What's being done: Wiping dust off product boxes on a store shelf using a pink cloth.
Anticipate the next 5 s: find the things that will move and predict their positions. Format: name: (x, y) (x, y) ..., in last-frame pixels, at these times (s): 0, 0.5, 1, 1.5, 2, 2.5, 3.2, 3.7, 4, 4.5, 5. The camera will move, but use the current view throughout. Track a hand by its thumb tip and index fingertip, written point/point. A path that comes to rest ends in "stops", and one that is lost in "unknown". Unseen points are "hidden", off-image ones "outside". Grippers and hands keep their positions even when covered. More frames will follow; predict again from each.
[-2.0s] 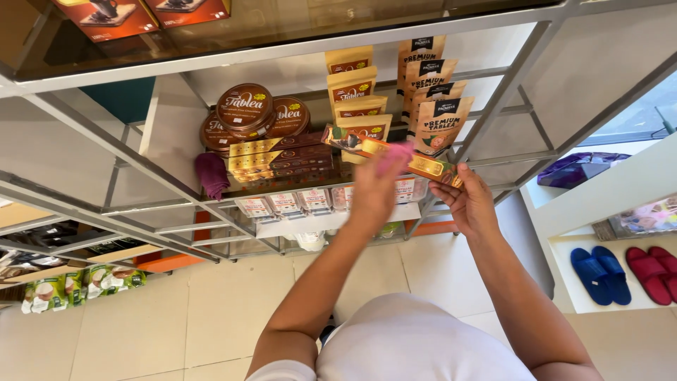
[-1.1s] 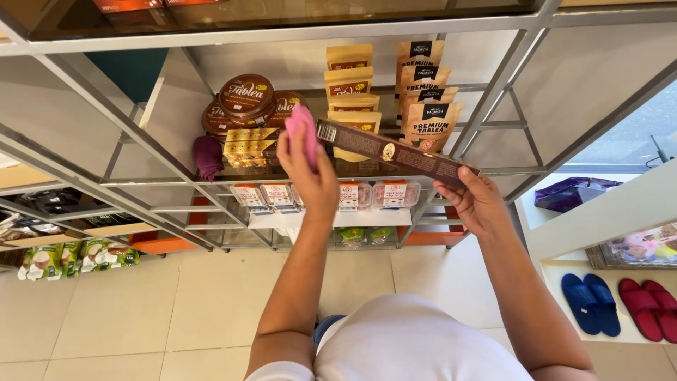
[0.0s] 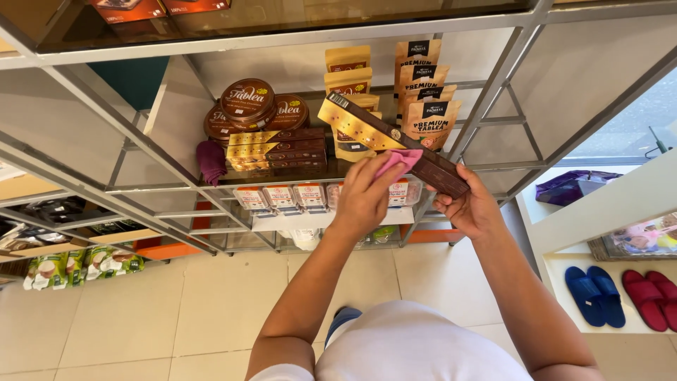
pink cloth: (400, 161) (292, 122) (266, 126) (289, 126) (528, 125) (452, 118) (308, 58) outside outside outside outside
long brown and gold Tablea box: (392, 145) (366, 143) (348, 135) (378, 125) (413, 136) (442, 114) (442, 14) outside outside outside outside
left hand: (384, 183)/(401, 164) (296, 123)/(288, 99) (269, 118)/(260, 101) (283, 116)/(281, 99) (507, 167)/(538, 130) (444, 153)/(465, 118) (309, 24)/outside outside outside outside outside
right hand: (463, 165)/(441, 167) (445, 159)/(419, 165) (425, 157)/(430, 125) (449, 155)/(457, 128) (481, 149)/(484, 136) (532, 109)/(523, 108) (556, 22)/(540, 16) outside outside outside outside

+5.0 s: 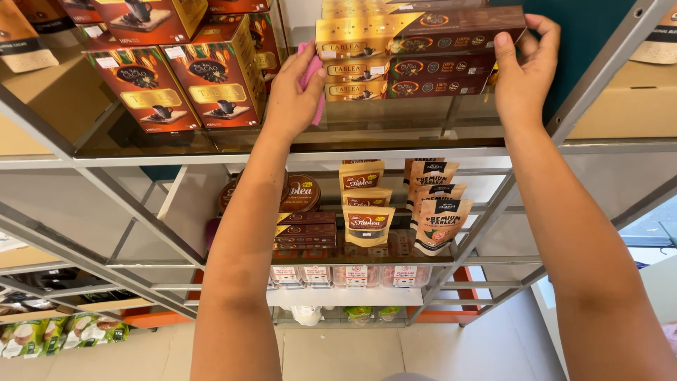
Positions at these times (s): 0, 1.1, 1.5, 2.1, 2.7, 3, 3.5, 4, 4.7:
pink cloth: (313, 80) (310, 63) (314, 70) (312, 71) (295, 55) (301, 63) (308, 109) (306, 114) (308, 107)
long brown and gold Tablea box: (418, 33) (423, 17) (416, 27) (406, 44) (404, 44) (402, 42) (403, 72) (401, 76) (409, 49)
left hand: (323, 71)/(312, 41) (320, 66)/(309, 22) (324, 71)/(313, 29) (318, 70)/(308, 38) (302, 65)/(304, 45) (309, 67)/(307, 44) (305, 87)/(301, 62) (303, 97)/(293, 62) (311, 95)/(296, 51)
right hand: (500, 39)/(522, 23) (510, 29)/(541, 10) (499, 36)/(522, 21) (486, 41)/(501, 28) (486, 41)/(497, 20) (502, 32)/(504, 27) (498, 90)/(521, 75) (490, 107)/(516, 97) (535, 28)/(516, 18)

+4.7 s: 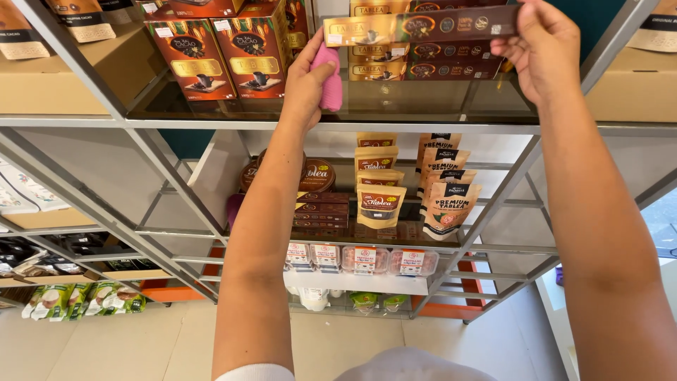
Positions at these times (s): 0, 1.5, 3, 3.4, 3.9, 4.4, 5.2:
pink cloth: (330, 78) (333, 59) (334, 53) (335, 48) (336, 45) (328, 68) (333, 66)
long brown and gold Tablea box: (421, 26) (423, 22) (425, 25) (426, 25) (420, 33) (421, 62) (423, 77)
left hand: (333, 66)/(323, 28) (338, 46)/(340, 22) (346, 50)/(342, 32) (347, 50)/(346, 29) (347, 50)/(344, 30) (338, 71)/(339, 65) (341, 74)/(345, 79)
right hand: (530, 9)/(515, 1) (499, 27)/outside (484, 47)/(495, 16) (481, 48)/(495, 16) (486, 38)/(494, 16) (495, 65)/(504, 47) (491, 87)/(510, 61)

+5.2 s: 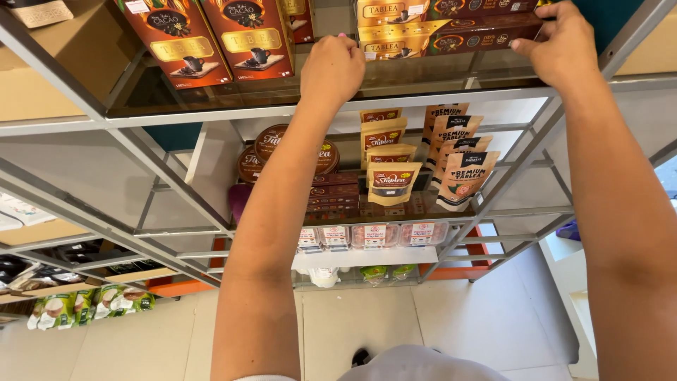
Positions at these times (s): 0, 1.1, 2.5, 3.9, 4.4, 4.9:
pink cloth: (343, 37) (354, 216) (247, 184) (263, 191) (349, 207) (340, 185)
long brown and gold Tablea box: (444, 41) hidden hidden hidden hidden (459, 58)
long brown and gold Tablea box: (317, 192) (317, 192) (291, 191) (301, 213) (350, 222) (429, 209)
left hand: (353, 46)/(356, 52) (360, 206)/(339, 191) (252, 193)/(247, 178) (262, 199)/(256, 183) (343, 211)/(349, 196) (347, 195)/(335, 179)
right hand: (518, 46)/(541, 14) (381, 224)/(371, 204) (341, 203)/(351, 189) (341, 226)/(344, 208) (408, 236)/(409, 219) (487, 237)/(492, 222)

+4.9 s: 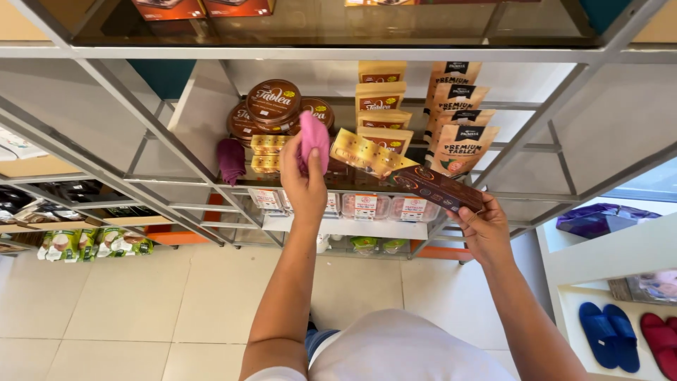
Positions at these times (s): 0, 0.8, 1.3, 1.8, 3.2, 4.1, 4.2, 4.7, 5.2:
pink cloth: (313, 140) (340, 151) (278, 158) (381, 197) (306, 154) (325, 140) (343, 150) (509, 225) (327, 163)
long brown and gold Tablea box: (407, 174) (402, 176) (361, 196) (356, 196) (402, 181) (438, 182) (443, 181) (431, 178) (431, 190)
left hand: (319, 150)/(308, 133) (338, 173)/(332, 157) (273, 167)/(268, 151) (364, 212)/(374, 192) (297, 160)/(287, 139) (330, 150)/(326, 136) (343, 160)/(331, 148) (485, 244)/(509, 238) (326, 170)/(319, 158)
right hand: (464, 208)/(473, 192) (465, 208)/(462, 200) (435, 222)/(438, 208) (421, 216)/(431, 198) (482, 190)/(475, 187) (516, 207)/(501, 200) (519, 209)/(507, 203) (509, 214)/(501, 203) (510, 206)/(496, 203)

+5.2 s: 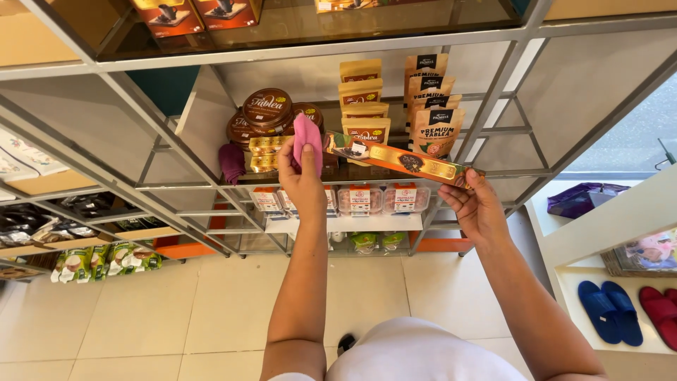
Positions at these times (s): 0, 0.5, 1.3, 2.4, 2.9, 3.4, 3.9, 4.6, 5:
pink cloth: (308, 142) (293, 133) (312, 119) (337, 51) outside outside outside outside outside
long brown and gold Tablea box: (402, 162) (382, 168) (401, 147) (452, 47) outside outside outside outside outside
left hand: (307, 147)/(301, 138) (302, 148)/(291, 137) (308, 119)/(305, 106) (337, 36)/(335, 34) outside outside outside outside outside
right hand: (473, 172)/(462, 172) (451, 180)/(434, 184) (474, 181)/(465, 166) (560, 38)/(540, 24) outside outside outside outside outside

